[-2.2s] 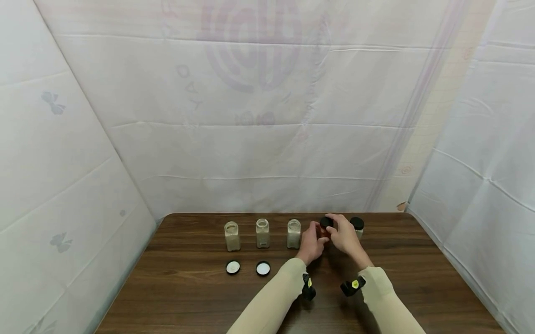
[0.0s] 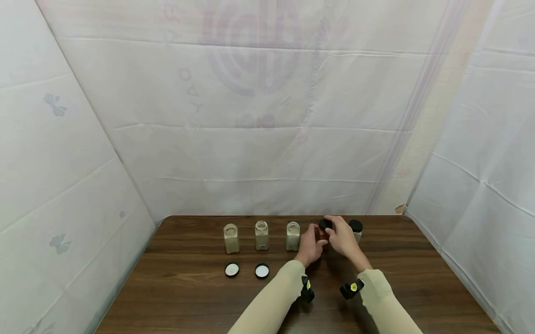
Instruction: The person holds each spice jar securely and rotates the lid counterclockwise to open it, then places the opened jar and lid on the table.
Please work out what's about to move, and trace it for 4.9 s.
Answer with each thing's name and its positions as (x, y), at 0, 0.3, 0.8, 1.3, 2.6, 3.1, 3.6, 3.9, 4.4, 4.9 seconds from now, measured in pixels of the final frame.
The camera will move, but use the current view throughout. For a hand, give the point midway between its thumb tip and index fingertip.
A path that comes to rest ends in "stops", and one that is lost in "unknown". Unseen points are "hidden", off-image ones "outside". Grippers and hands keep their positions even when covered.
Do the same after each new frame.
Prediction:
black lid of red spice jar: (325, 225) (326, 224) (328, 223) (333, 223) (341, 237) (341, 243) (339, 248) (335, 251) (330, 257) (325, 263)
right hand: (320, 223) (320, 221) (320, 219) (322, 220) (332, 238) (334, 243) (331, 249) (328, 253) (324, 259) (318, 263)

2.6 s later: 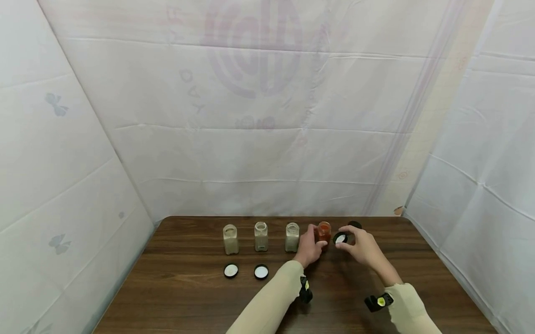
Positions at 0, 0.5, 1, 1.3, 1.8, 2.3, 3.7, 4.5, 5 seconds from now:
black lid of red spice jar: (340, 238) (341, 244) (338, 249) (334, 252) (329, 259) (324, 264) stops
right hand: (331, 239) (333, 244) (331, 250) (327, 254) (323, 261) (318, 264) (317, 266) (326, 253) (334, 249)

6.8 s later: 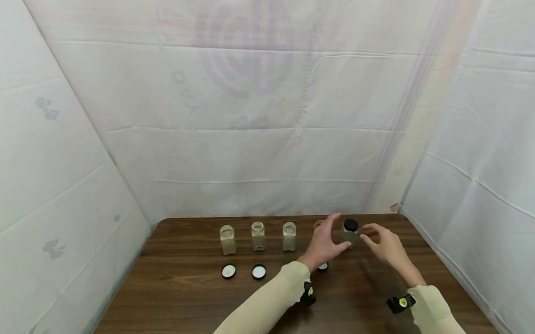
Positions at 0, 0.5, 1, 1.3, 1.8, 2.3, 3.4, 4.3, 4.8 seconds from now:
right hand: (357, 234) (359, 229) (354, 226) (350, 225) (347, 225) stops

